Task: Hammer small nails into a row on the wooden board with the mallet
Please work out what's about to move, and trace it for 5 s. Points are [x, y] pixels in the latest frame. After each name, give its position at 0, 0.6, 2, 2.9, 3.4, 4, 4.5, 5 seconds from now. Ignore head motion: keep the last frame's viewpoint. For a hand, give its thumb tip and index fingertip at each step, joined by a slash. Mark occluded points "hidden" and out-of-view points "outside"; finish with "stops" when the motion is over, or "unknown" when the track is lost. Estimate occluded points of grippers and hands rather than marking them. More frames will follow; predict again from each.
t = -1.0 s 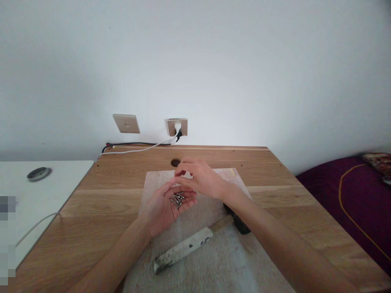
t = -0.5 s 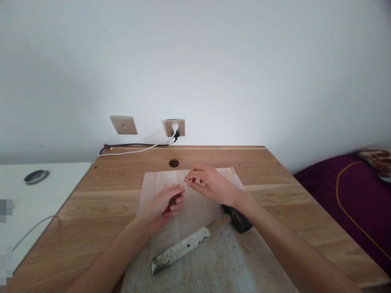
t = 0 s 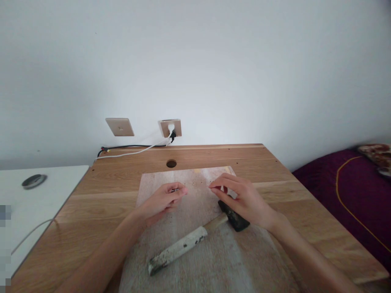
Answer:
bunch of small nails: [174, 191] [186, 200] [187, 200] [188, 200] [192, 205] stops
small steel nail: [210, 188] [240, 204] [241, 212] hidden hidden hidden hidden hidden
left hand: [188, 189]/[184, 198] [180, 208]/[185, 208] [183, 205]/[190, 210] [185, 206]/[191, 209] [188, 211]/[193, 214] stops
right hand: [214, 189]/[210, 191] [245, 207]/[240, 208] [245, 214]/[241, 215] stops

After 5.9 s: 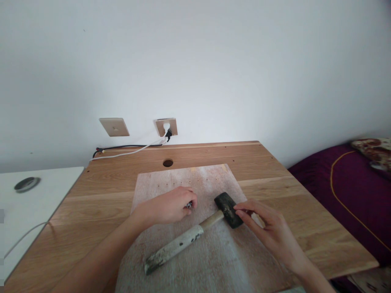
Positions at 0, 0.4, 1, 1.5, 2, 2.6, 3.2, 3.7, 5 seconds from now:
bunch of small nails: [189, 205] [189, 205] [189, 205] [190, 205] [190, 205] [190, 205] [190, 205] [190, 204] [132, 201]
right hand: [238, 212]/[234, 213] [239, 212]/[235, 212] [239, 213]/[235, 213] [239, 212]/[234, 212] [238, 212]/[234, 212] [238, 212]/[234, 213] [238, 212]/[234, 213] [238, 212]/[234, 213] [244, 221]/[241, 210]

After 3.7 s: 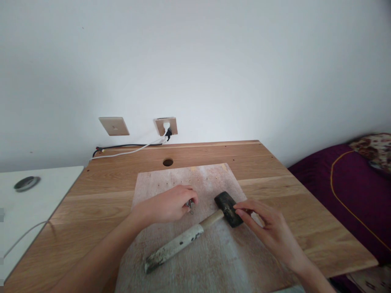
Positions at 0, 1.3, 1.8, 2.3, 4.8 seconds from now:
bunch of small nails: [190, 203] [203, 213] stops
right hand: [238, 211]/[234, 212] [244, 220]/[241, 209] [191, 218]/[189, 206] [192, 217]/[189, 205] [274, 233]/[275, 232]

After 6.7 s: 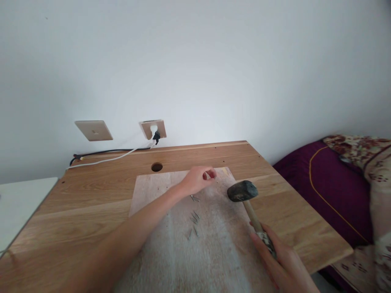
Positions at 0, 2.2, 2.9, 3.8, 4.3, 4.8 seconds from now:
black mallet with worn white handle: [256, 224] [254, 216] [248, 212] [252, 216] stops
right hand: [253, 232]/[249, 226] [245, 218]/[243, 211] [241, 214]/[239, 204] unknown

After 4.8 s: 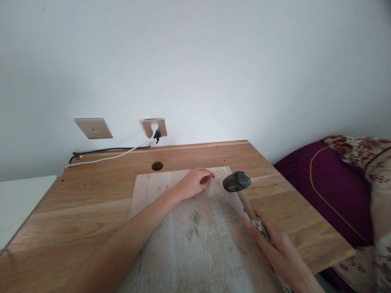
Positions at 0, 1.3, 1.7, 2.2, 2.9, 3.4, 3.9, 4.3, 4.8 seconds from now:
black mallet with worn white handle: [253, 218] [243, 214] [244, 216] [242, 217] [234, 212] [228, 212] [235, 216] [234, 223] [233, 222]
left hand: [207, 182]/[214, 179] [193, 200]/[191, 200] [198, 183]/[203, 182] [198, 182]/[201, 183] [198, 184]/[203, 180] [194, 183]/[203, 174] [201, 216]/[199, 226] [191, 184]/[194, 186] [189, 184]/[193, 185]
right hand: [246, 223]/[243, 211] [237, 218]/[234, 212] [237, 220]/[234, 211] [236, 222]/[233, 213] [228, 215]/[224, 208] [221, 214]/[218, 206] [228, 219]/[225, 213] [231, 227]/[227, 216] [227, 226]/[225, 213]

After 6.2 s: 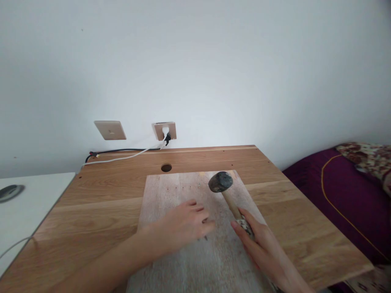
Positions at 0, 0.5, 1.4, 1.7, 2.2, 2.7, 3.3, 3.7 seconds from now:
black mallet with worn white handle: [239, 218] [235, 218] [217, 212] [232, 210] [233, 216] [229, 215] [225, 216] [212, 213]
small steel nail: hidden [204, 214] [204, 214] [196, 201] [186, 184] [183, 185] stops
left hand: [205, 223]/[204, 227] [188, 185]/[192, 187] [186, 188]/[191, 177] [201, 212]/[204, 211] [185, 188]/[190, 190] [180, 186]/[185, 186] [180, 187]/[184, 189] [181, 188]/[186, 181]
right hand: [233, 221]/[228, 212] [228, 219]/[225, 212] [213, 215]/[210, 206] [223, 212]/[220, 206] [226, 217]/[222, 211] [222, 218]/[218, 211] [219, 218]/[214, 209] [207, 216]/[204, 206]

